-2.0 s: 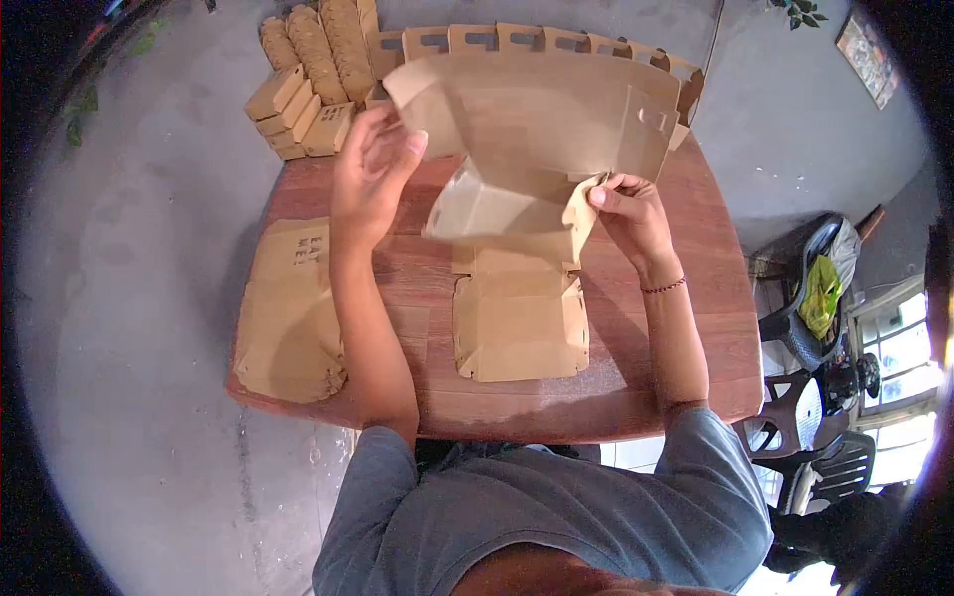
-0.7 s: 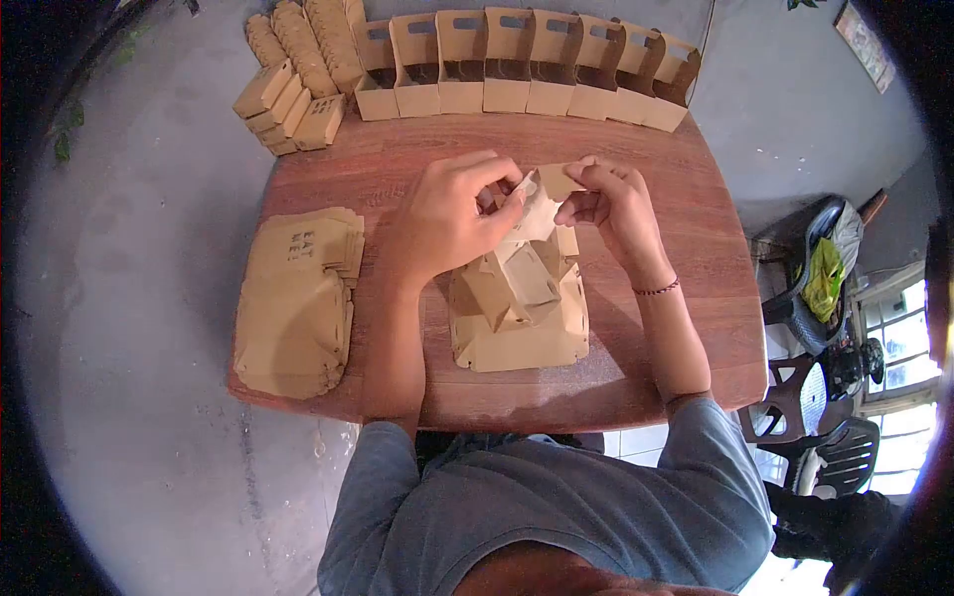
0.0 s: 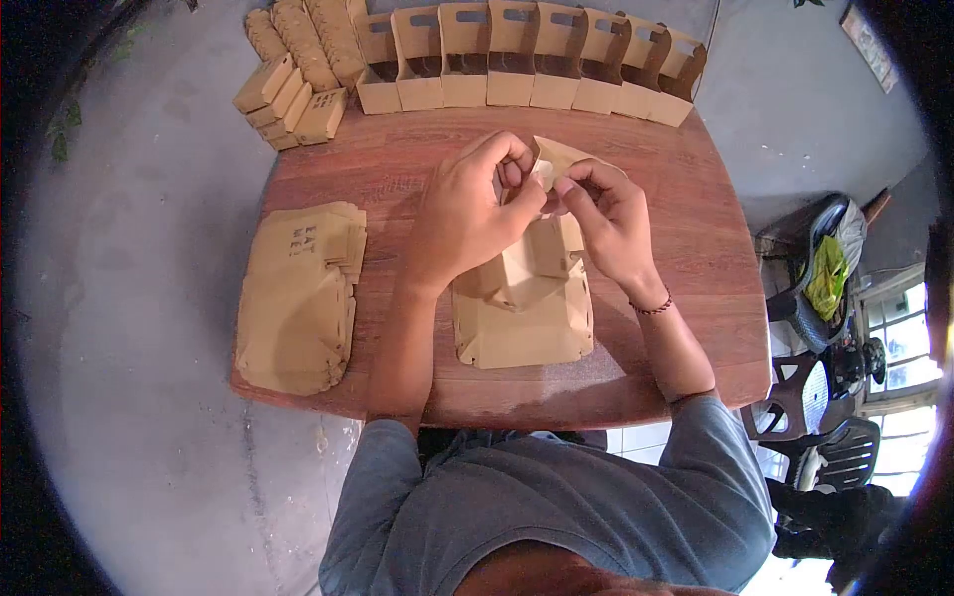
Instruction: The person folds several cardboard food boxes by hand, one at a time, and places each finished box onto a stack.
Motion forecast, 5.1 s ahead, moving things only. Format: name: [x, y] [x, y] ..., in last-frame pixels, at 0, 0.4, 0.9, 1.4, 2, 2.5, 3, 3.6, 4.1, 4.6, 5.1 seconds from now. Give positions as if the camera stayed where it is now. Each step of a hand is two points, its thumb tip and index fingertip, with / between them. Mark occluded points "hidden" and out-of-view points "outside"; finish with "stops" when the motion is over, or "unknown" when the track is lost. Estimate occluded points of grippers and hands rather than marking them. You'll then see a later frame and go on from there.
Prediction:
brown cardboard EAT ME food box: [537, 231] [539, 232] [539, 223] [538, 223] [536, 224] [522, 218] [489, 210] [539, 226] [540, 221] [542, 200] [531, 207]
left hand: [539, 182]/[525, 171] [536, 187]/[527, 176] [530, 184]/[525, 170] [542, 184]/[530, 170] [547, 180]/[533, 139] [455, 148]/[459, 112] [390, 128]/[400, 96] [525, 174]/[506, 145] [538, 163]/[524, 138] [555, 177]/[530, 154] [559, 198]/[544, 170]
right hand: [560, 183]/[552, 188] [561, 189]/[556, 188] [559, 190]/[564, 188] [561, 184]/[556, 181] [560, 179]/[546, 183] [551, 256]/[562, 242] [591, 182]/[607, 172] [574, 175]/[589, 185] [576, 170]/[585, 188] [577, 181]/[582, 187] [575, 190]/[580, 193]

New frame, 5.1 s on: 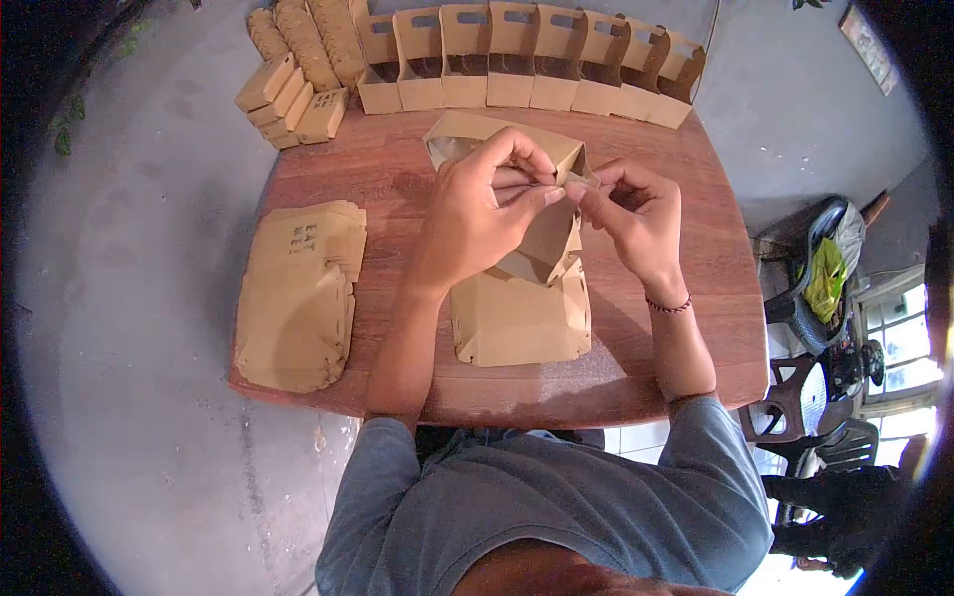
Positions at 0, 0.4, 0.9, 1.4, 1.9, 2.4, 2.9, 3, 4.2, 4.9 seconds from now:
brown cardboard EAT ME food box: [529, 206] [527, 209] [535, 201] [540, 191] [539, 208] [545, 222] [552, 226] [552, 228] [494, 196] [588, 136]
left hand: [557, 196]/[542, 169] [553, 190]/[539, 171] [558, 194]/[541, 179] [557, 195]/[545, 178] [561, 199]/[550, 168] [562, 188]/[553, 171] [557, 189]/[544, 173] [557, 187]/[545, 162] [572, 195]/[587, 179] [467, 186]/[408, 64]
right hand: [572, 189]/[577, 192] [573, 194]/[579, 198] [573, 193]/[583, 193] [573, 201]/[578, 202] [582, 196]/[586, 205] [578, 197]/[594, 209] [563, 176]/[585, 143] [564, 188]/[568, 158] [589, 169]/[581, 140] [737, 137]/[721, 105]

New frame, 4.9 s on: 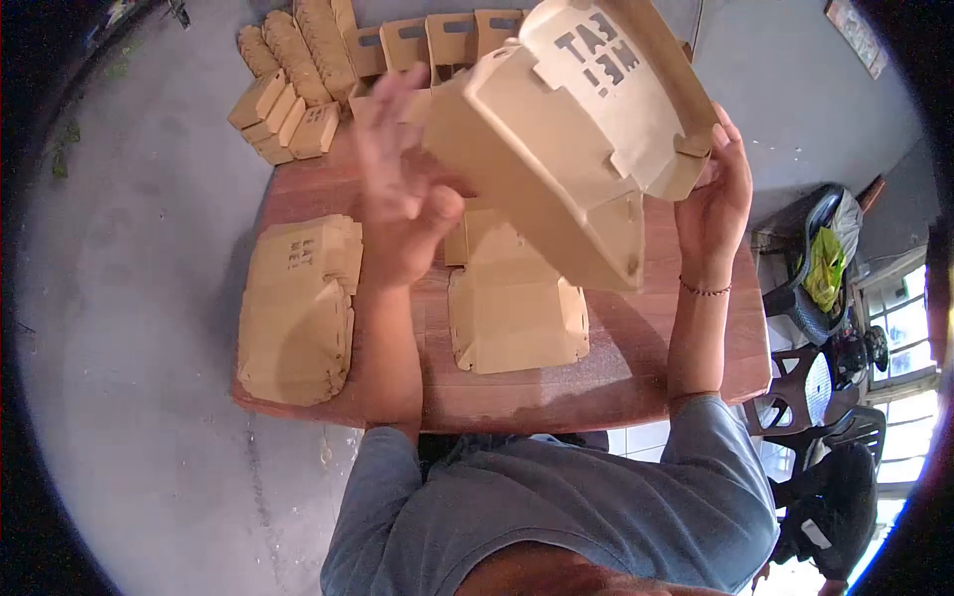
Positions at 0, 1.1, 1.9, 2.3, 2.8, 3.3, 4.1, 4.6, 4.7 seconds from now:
brown cardboard EAT ME food box: [574, 142] [501, 148] [488, 153] [478, 155] [483, 161] [500, 153] [552, 178] [555, 177] [531, 174]
left hand: [449, 200]/[391, 81] [487, 180]/[426, 99] [471, 149]/[419, 97] [473, 149]/[418, 98] [436, 143]/[420, 114] [476, 155]/[485, 117] [526, 180]/[499, 124] [533, 224]/[494, 129] [488, 188]/[465, 123]
right hand: [722, 133]/[705, 102] [589, 242]/[599, 214] [573, 250]/[579, 230] [557, 257]/[553, 243] [508, 264]/[516, 243] [544, 243]/[597, 151] [575, 208]/[567, 168] [594, 208]/[554, 180] [566, 205]/[540, 178]

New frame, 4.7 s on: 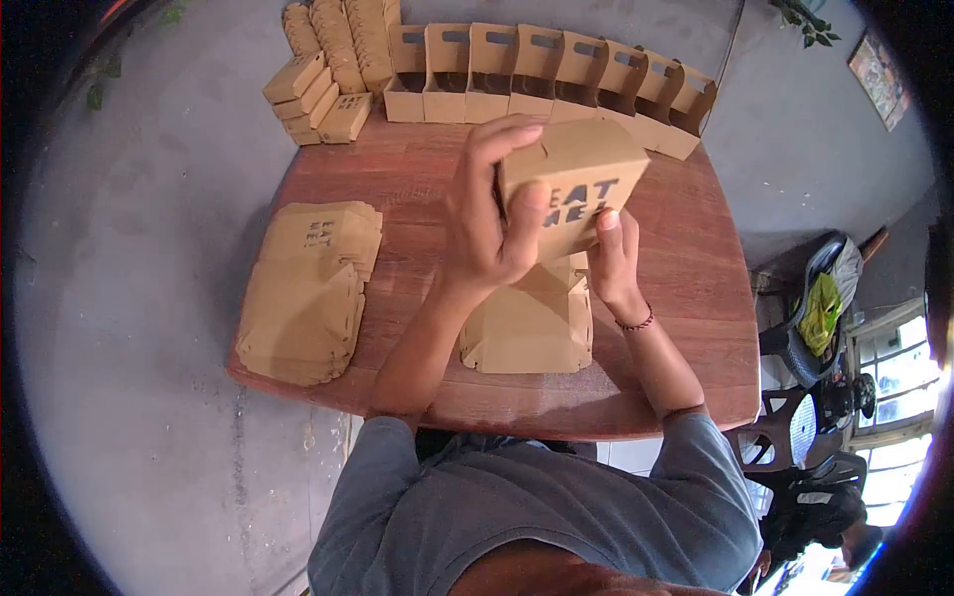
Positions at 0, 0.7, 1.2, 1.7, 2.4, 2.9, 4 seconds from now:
brown cardboard EAT ME food box: [571, 182] [403, 142] [346, 109] stops
left hand: [545, 184]/[528, 125] [407, 185]/[417, 195] [400, 187]/[391, 212] [398, 186]/[391, 210] [400, 184]/[394, 208] [471, 216]/[452, 208] [529, 376]/[540, 339]
right hand: [596, 215]/[570, 189] [426, 148]/[430, 148] [346, 108]/[356, 115] [331, 107]/[352, 122] [406, 145]/[414, 137] [577, 248]/[585, 230] [572, 264]/[582, 238]

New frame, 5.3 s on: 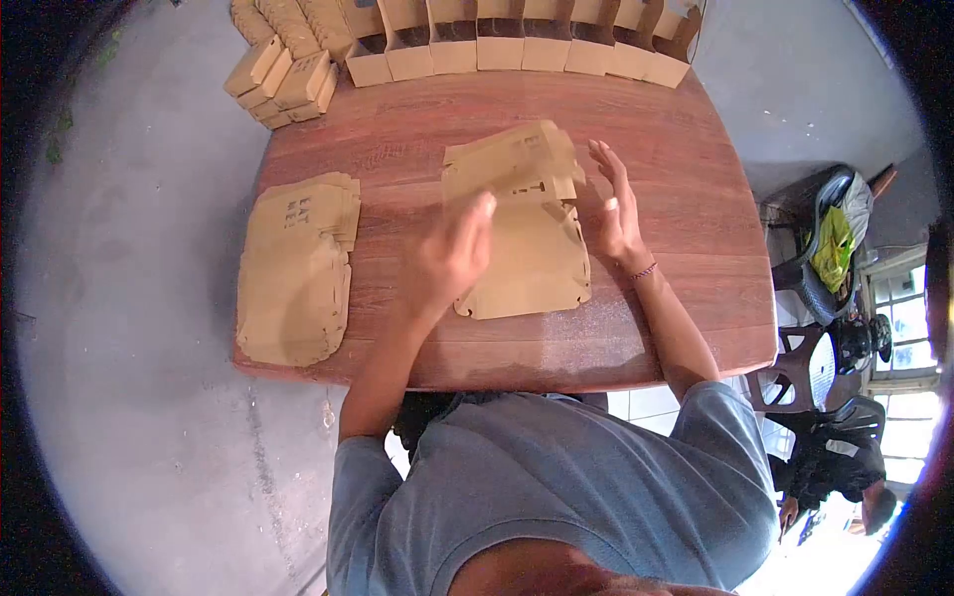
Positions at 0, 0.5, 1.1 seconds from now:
flat cardboard EAT ME box blank: [511, 201] [486, 134] [523, 161]
left hand: [486, 220]/[488, 202] [360, 149]/[364, 151] [487, 233]/[482, 212]
right hand: [609, 194]/[602, 147] [617, 185]/[605, 144] [613, 166]/[601, 156]

